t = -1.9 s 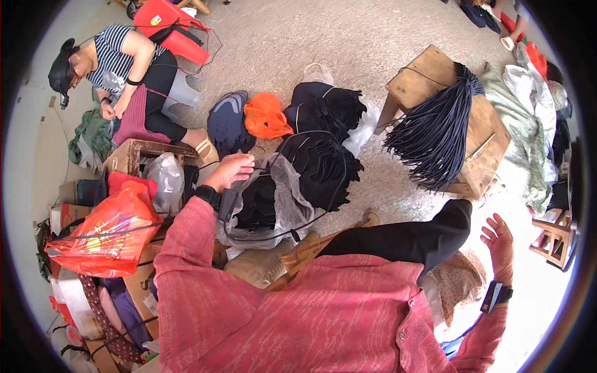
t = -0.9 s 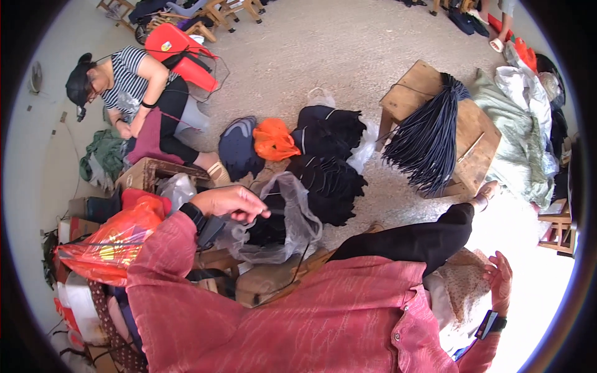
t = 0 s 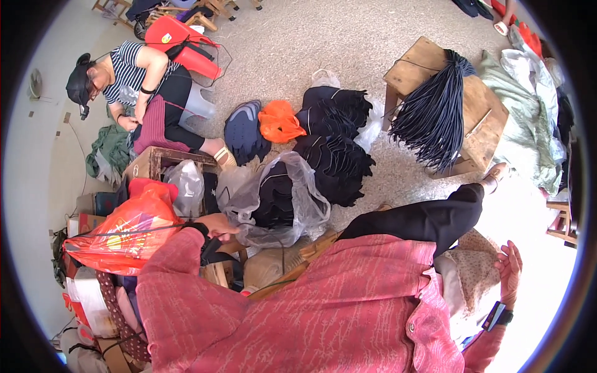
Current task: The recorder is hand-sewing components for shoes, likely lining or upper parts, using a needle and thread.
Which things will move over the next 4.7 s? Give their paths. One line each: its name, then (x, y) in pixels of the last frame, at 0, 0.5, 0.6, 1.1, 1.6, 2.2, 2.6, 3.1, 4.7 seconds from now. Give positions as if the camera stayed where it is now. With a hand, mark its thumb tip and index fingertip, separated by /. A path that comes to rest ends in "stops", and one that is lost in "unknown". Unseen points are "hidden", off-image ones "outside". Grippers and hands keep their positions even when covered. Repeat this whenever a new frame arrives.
clear plastic bag of black fabric pieces: (277, 200) (276, 196) (276, 194) (274, 192) (276, 188) (280, 179) (308, 160) stops
left hand: (238, 236)/(225, 240) (250, 220)/(230, 205) (248, 215)/(236, 203) (230, 190)/(230, 188) (231, 183)/(234, 184) (232, 166)/(235, 163) (306, 146)/(299, 133) (359, 168)/(362, 145) (370, 173)/(372, 166)
right hand: (513, 250)/(510, 241) (512, 252)/(510, 243) (512, 252)/(510, 244) (512, 251)/(510, 243) (512, 249)/(509, 242) (514, 253)/(511, 245) (511, 276)/(515, 268) (495, 280)/(508, 268) (492, 300)/(501, 290)

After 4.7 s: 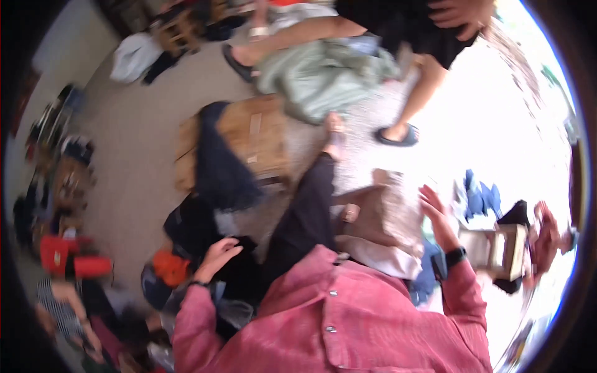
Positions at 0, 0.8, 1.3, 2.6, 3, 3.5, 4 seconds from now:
tied bundle of navy shoe uppers: (427, 270) (427, 270) (427, 270) (427, 264) (430, 264) (415, 270) (415, 269)
left hand: (239, 250)/(237, 242) (398, 178)/(395, 179) (386, 221)/(388, 212) (385, 212)/(388, 200) stops
right hand: (424, 203)/(425, 186) (418, 287)/(417, 286) (413, 307)/(413, 304) (414, 271)/(417, 266) (428, 264)/(428, 261) (431, 274)/(429, 272) (436, 263)/(435, 263)

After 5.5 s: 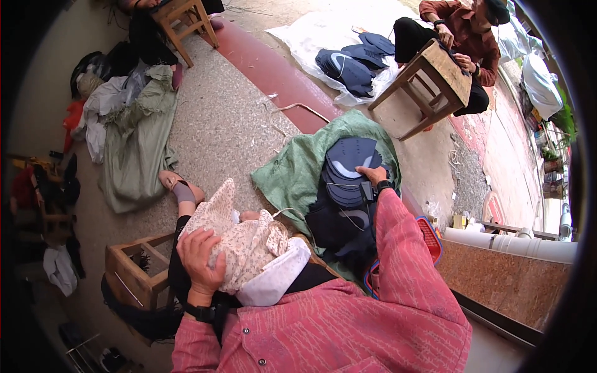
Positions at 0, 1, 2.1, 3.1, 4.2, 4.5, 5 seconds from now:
tied stack of navy shoe uppers: (349, 171) (330, 168) (319, 170) stops
single navy shoe upper: hidden hidden (321, 159) (205, 211) (243, 251) (241, 252) (236, 260)
left hand: (225, 253)/(217, 240) (224, 254)/(217, 240) (225, 250)/(218, 238) (264, 294)/(261, 279) (193, 272)/(202, 263) (204, 260)/(209, 254) (194, 256)/(201, 244)
right hand: (359, 171)/(374, 174) (344, 172)/(351, 163) (327, 189)/(332, 175) (225, 118)/(200, 101) (204, 198)/(199, 181) (296, 194)/(292, 189) (408, 219)/(406, 218)

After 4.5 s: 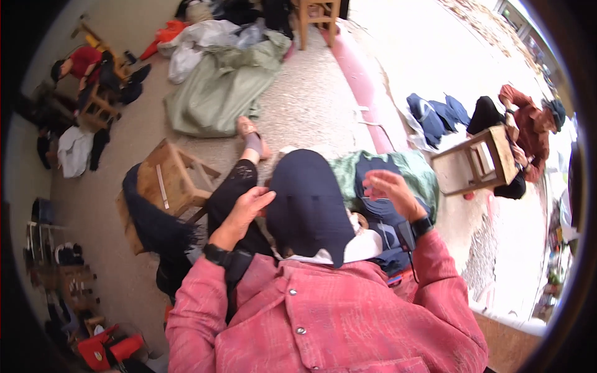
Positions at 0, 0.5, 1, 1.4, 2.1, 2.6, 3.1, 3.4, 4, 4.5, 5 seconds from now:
single navy shoe upper: (308, 203) (307, 205) (302, 210) (300, 210) (292, 206) (303, 211) (295, 214) stops
long metal needle: (162, 186) (162, 186) (162, 186) (162, 186) (162, 186) (162, 186) (162, 186) (162, 177) (177, 178) (265, 197) (303, 138)
left hand: (271, 194)/(273, 194) (272, 182)/(279, 178) (265, 185)/(270, 177) (265, 185)/(271, 179) (262, 182)/(266, 176) (283, 189)/(285, 188) (211, 173)/(207, 172) (169, 192)/(166, 194) (180, 201)/(184, 201) (247, 217)/(254, 216) (207, 207)/(205, 207)
right hand: (375, 179)/(369, 177) (428, 258)/(426, 257) (436, 273)/(434, 271) (406, 288)/(409, 291) (384, 287)/(387, 283) (401, 276)/(394, 275) (431, 243)/(429, 243) (418, 170)/(416, 163) (274, 186)/(264, 183) (279, 174)/(275, 181) (307, 147)/(302, 158)

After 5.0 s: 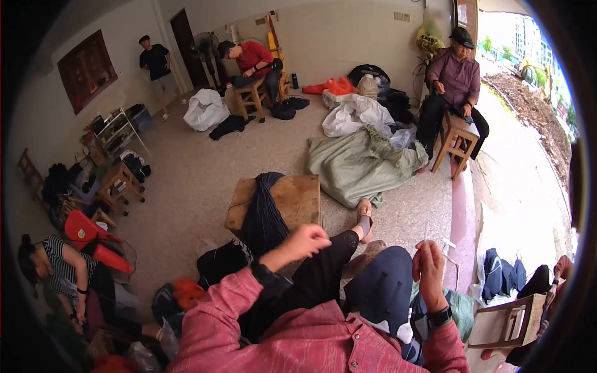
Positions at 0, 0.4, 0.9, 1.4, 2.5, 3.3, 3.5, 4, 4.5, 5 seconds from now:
long metal needle: (428, 239) (393, 259) (393, 257) (394, 256) (403, 253) (344, 229) (327, 222) (284, 203) (336, 252) (401, 309)
single dark cord: hidden hidden hidden hidden hidden hidden hidden (277, 205) (285, 212) (327, 247)
left hand: (329, 243)/(325, 243) (284, 227)/(275, 228) (280, 223)/(275, 222) (278, 215)/(279, 221) (277, 201)/(283, 208) (283, 208)/(289, 216) (290, 209)/(295, 215) (297, 221)/(300, 227) (282, 209)/(278, 198) (277, 206)/(275, 194)
right hand: (424, 246)/(416, 252) (396, 267)/(395, 268) (395, 267)/(395, 266) (398, 266)/(397, 266) (407, 260)/(405, 262) (410, 251)/(408, 258) (393, 231)/(396, 236) (291, 209)/(294, 216) (299, 223)/(306, 233) (413, 319)/(406, 320)

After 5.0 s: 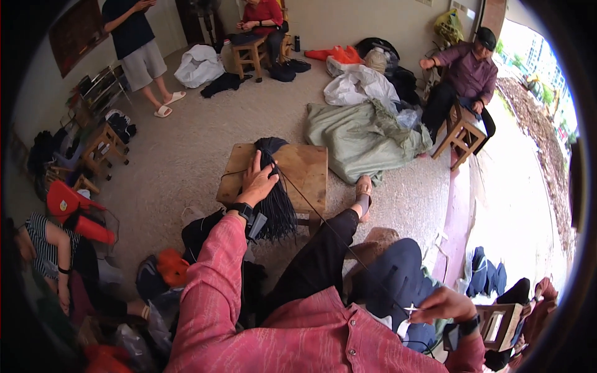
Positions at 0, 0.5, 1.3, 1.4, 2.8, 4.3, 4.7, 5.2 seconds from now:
single navy shoe upper: (392, 280) (392, 280) (392, 280) (392, 280) (392, 262) (404, 273) stops
long metal needle: (411, 309) (465, 279) (476, 285) (471, 288) (418, 271) (450, 278) (445, 295) (395, 267)
single dark cord: (336, 233) (426, 279) (427, 267) (424, 267) (405, 306) (427, 286) (402, 309) hidden
left hand: (276, 177)/(274, 163) (277, 163)/(273, 155) (389, 245)/(386, 244) (389, 245)/(387, 241) (383, 283)/(382, 277) (403, 291)/(407, 289) (354, 299)/(348, 302) (385, 278)/(378, 279)
right hand: (420, 319)/(412, 319) (458, 288)/(450, 294) (471, 283)/(463, 284) (468, 286)/(460, 287) (411, 278)/(409, 274) (449, 282)/(442, 284) (443, 301)/(442, 305) (402, 277)/(401, 270)

